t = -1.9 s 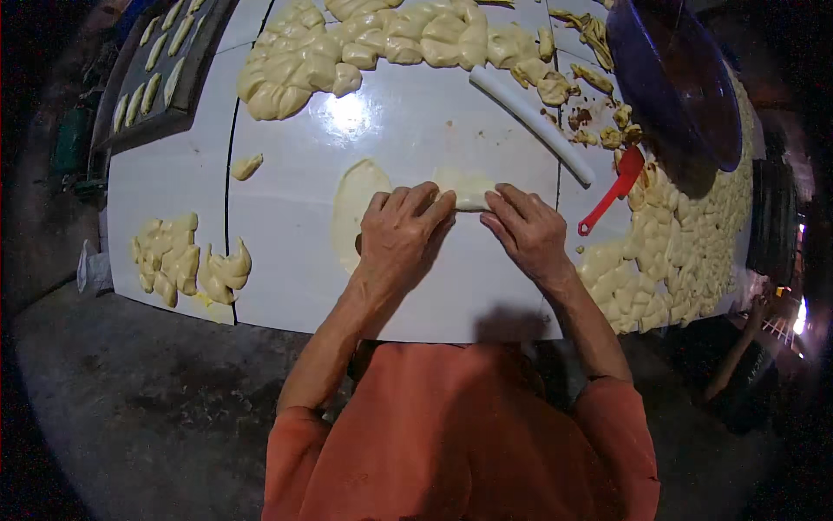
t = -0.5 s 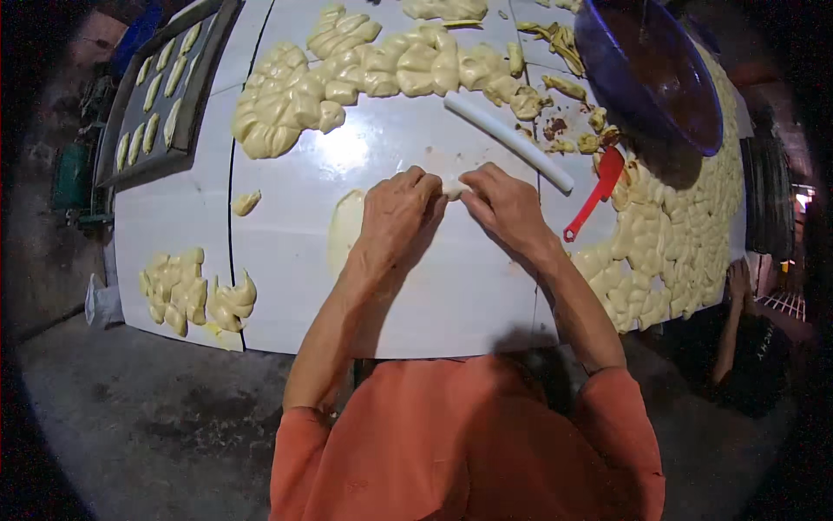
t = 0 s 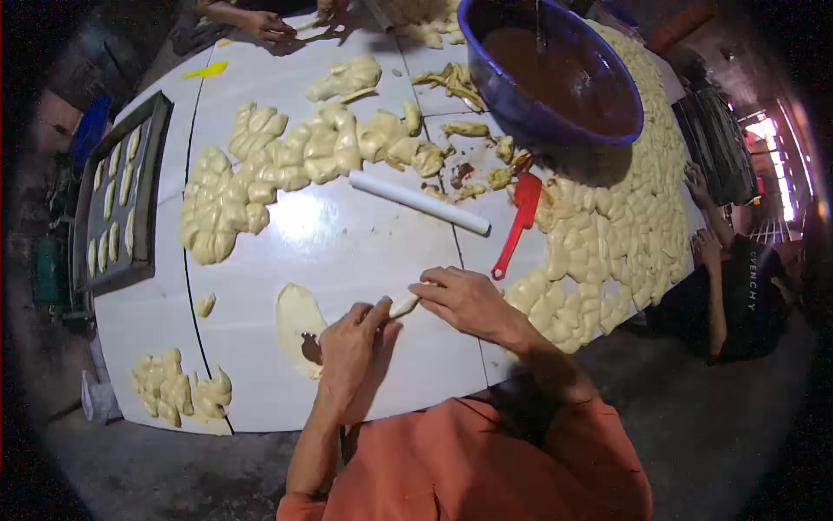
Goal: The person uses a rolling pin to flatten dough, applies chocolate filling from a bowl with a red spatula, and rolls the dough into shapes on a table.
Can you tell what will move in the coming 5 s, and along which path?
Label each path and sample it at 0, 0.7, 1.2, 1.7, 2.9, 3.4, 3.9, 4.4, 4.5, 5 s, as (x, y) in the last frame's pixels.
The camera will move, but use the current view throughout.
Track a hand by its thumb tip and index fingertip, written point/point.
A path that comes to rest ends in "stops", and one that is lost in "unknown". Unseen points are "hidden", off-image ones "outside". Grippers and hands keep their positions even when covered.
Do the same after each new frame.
filled dough roll: (402, 306) (386, 311) stops
chocolate-filled dough piece: (301, 328) (301, 328) (301, 328) (301, 328) (297, 324) (296, 320) (293, 316) stops
banana piece: hidden hidden (398, 285) (319, 346) hidden hidden hidden hidden hidden hidden
left hand: (395, 328)/(391, 304) (305, 374)/(297, 365) (320, 380)/(310, 367) (320, 376)/(313, 365) (313, 359)/(305, 347) (316, 357)/(308, 345) (304, 340)/(298, 330) (300, 342)/(295, 326) (302, 348)/(297, 333) (296, 332)/(288, 316)
right hand: (430, 300)/(418, 285) (471, 197)/(476, 184) (393, 288)/(389, 275) (326, 350)/(322, 338) (338, 352)/(329, 333) (334, 352)/(330, 334) (322, 330)/(331, 320) (335, 334)/(325, 315) (339, 342)/(328, 322) (335, 324)/(325, 301)

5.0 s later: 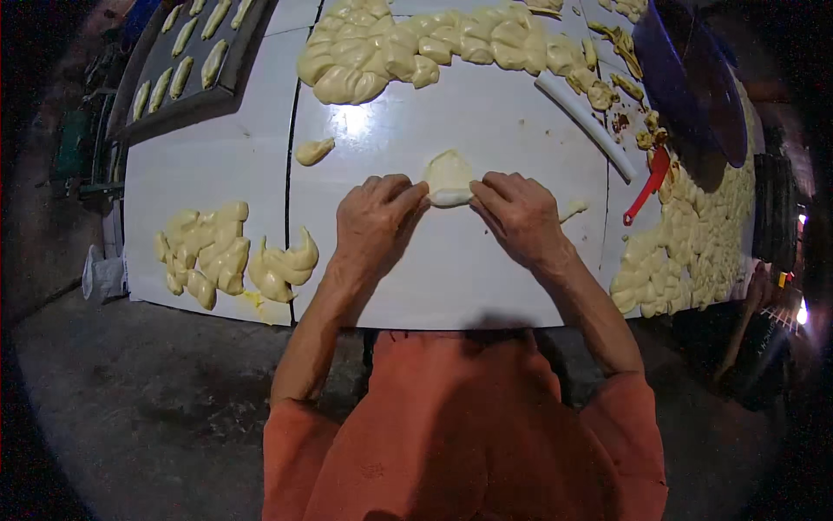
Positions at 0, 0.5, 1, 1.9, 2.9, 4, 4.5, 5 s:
filled dough roll: (571, 211) (571, 211) (571, 211) (571, 211) (571, 211) (431, 190) (158, 112) (166, 43)
chocolate-filled dough piece: (449, 184) (452, 185) (450, 177) (448, 161) (535, 178) (438, 172) (184, 100) (177, 41)
left hand: (425, 212)/(424, 191) (434, 214)/(433, 161) (428, 204)/(438, 176) (428, 174)/(436, 152) (517, 188)/(511, 175) (405, 208)/(405, 183) (164, 128)/(163, 115) (167, 57)/(165, 55)
right hand: (475, 214)/(475, 186) (474, 211)/(474, 165) (472, 204)/(468, 178) (474, 178)/(463, 155) (562, 183)/(550, 169) (471, 176)/(461, 154) (208, 80)/(204, 76) (183, 21)/(177, 26)

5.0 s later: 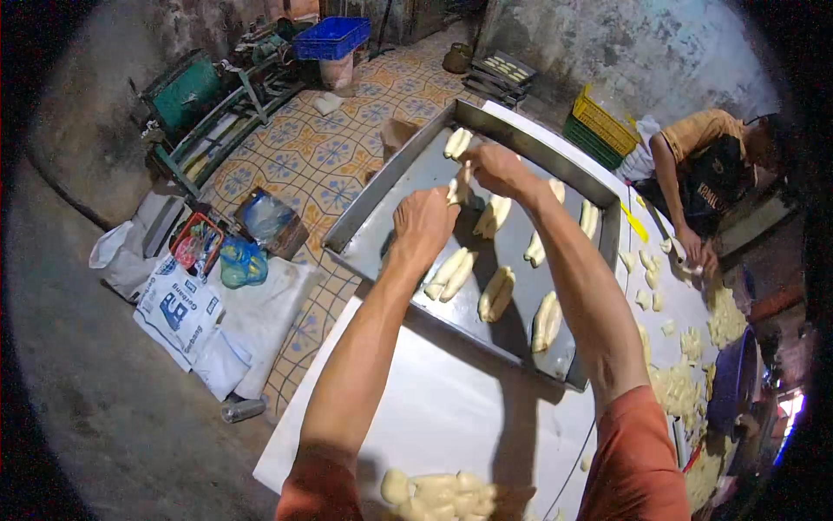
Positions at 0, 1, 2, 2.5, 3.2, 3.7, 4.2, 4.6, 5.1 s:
filled dough roll: (463, 188) (449, 193) hidden hidden (530, 195) (530, 195) hidden hidden hidden
chocolate-filled dough piece: (456, 186) (442, 191) hidden hidden (533, 191) (533, 191) hidden hidden hidden
pale dough piece: hidden hidden hidden hidden hidden hidden outside (571, 513) (578, 511)
left hand: (455, 211)/(447, 198) (434, 212)/(425, 199) outside/(334, 520) outside outside/(509, 511) (557, 510)/(558, 486) (510, 510)/(507, 492) outside/(544, 510) (557, 519)/(560, 504)
right hand: (479, 171)/(461, 162) (467, 171)/(468, 163) outside outside/(607, 517) (576, 517)/(607, 489) (639, 448)/(645, 436) (557, 520)/(564, 501) (570, 516)/(564, 503) (568, 514)/(566, 508)

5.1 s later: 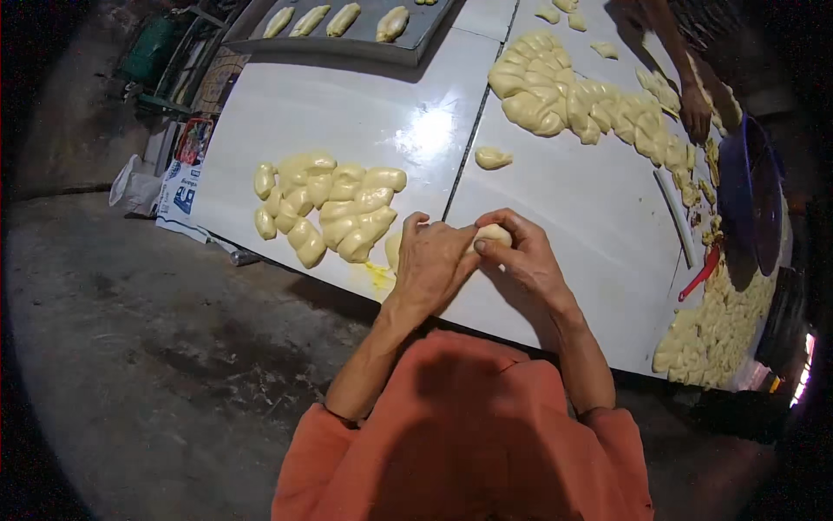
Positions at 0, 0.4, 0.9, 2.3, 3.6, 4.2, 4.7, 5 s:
pale dough piece: (492, 237) (583, 251) (567, 261) (556, 253) (568, 250) stops
white rolling pin: (678, 218) (678, 218) (678, 218) (678, 218) (568, 234) (568, 255) (554, 291) (557, 236)
left hand: (479, 261)/(477, 234) (452, 243)/(452, 207) (519, 279)/(523, 229) (549, 299)/(546, 239) (546, 207)/(541, 169) (553, 228)/(563, 185) (527, 297)/(528, 251) (532, 211)/(531, 174)
right hand: (481, 243)/(480, 236) (574, 258)/(573, 244) (561, 257)/(561, 238) (528, 306)/(558, 254) (582, 214)/(600, 187) (575, 265)/(587, 227) (565, 304)/(571, 277) (576, 235)/(590, 204)

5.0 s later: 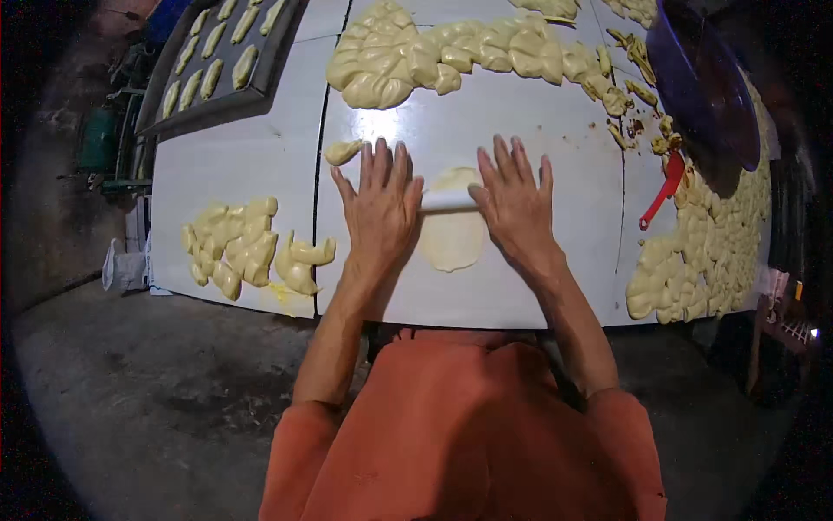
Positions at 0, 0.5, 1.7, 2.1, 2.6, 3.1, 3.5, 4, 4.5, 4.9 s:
pale dough piece: hidden hidden (328, 245) (498, 227) (543, 225) (528, 217) (545, 221) (549, 213) stops
white rolling pin: (446, 201) (452, 156) (558, 128) (558, 128) (558, 128) (558, 128) (558, 128) (549, 190) (546, 182) (551, 188)
left hand: (415, 184)/(401, 148) (369, 105)/(349, 69) (323, 264)/(317, 250) (335, 265)/(306, 226) (525, 278)/(529, 241) (536, 277)/(533, 223) (549, 287)/(543, 231) (531, 269)/(522, 215) (527, 135)/(508, 95) (541, 165)/(528, 109)
right hand: (472, 192)/(479, 153) (488, 173)/(484, 141) (322, 264)/(325, 252) (494, 240)/(494, 216) (548, 228)/(543, 213) (529, 279)/(535, 210) (549, 250)/(562, 197) (576, 215)/(580, 183) (558, 139)/(573, 106) (560, 213)/(560, 176)

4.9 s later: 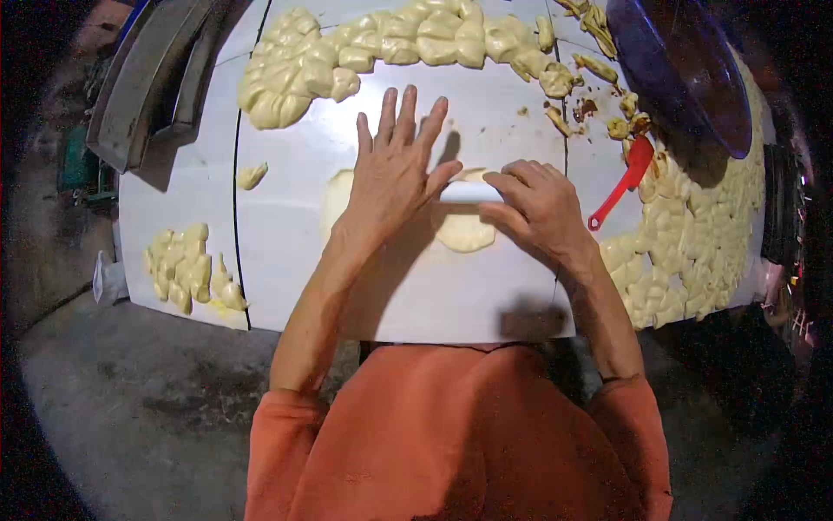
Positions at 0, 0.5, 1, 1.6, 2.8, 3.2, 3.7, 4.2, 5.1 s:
white rolling pin: (466, 193) (468, 269) (461, 223) (433, 159) (520, 124) (520, 124) (520, 124) (520, 124) hidden
red spatula: (627, 180) (627, 180) (627, 180) (627, 180) (628, 177) (633, 165) (602, 111) (587, 136) (489, 241)
left hand: (456, 165)/(437, 103) (455, 277)/(439, 230) (429, 205)/(410, 165) (409, 78)/(402, 43) (459, 203)/(427, 150) (467, 261)/(440, 208) (510, 216)/(499, 162) (561, 175)/(556, 133) (469, 288)/(462, 228)
right hand: (481, 218)/(482, 176) (487, 286)/(489, 250) (480, 199)/(490, 158) (466, 146)/(462, 97) (619, 187)/(648, 162) (628, 189)/(635, 174) (605, 127)/(606, 133) (589, 143)/(596, 151) (504, 250)/(512, 244)

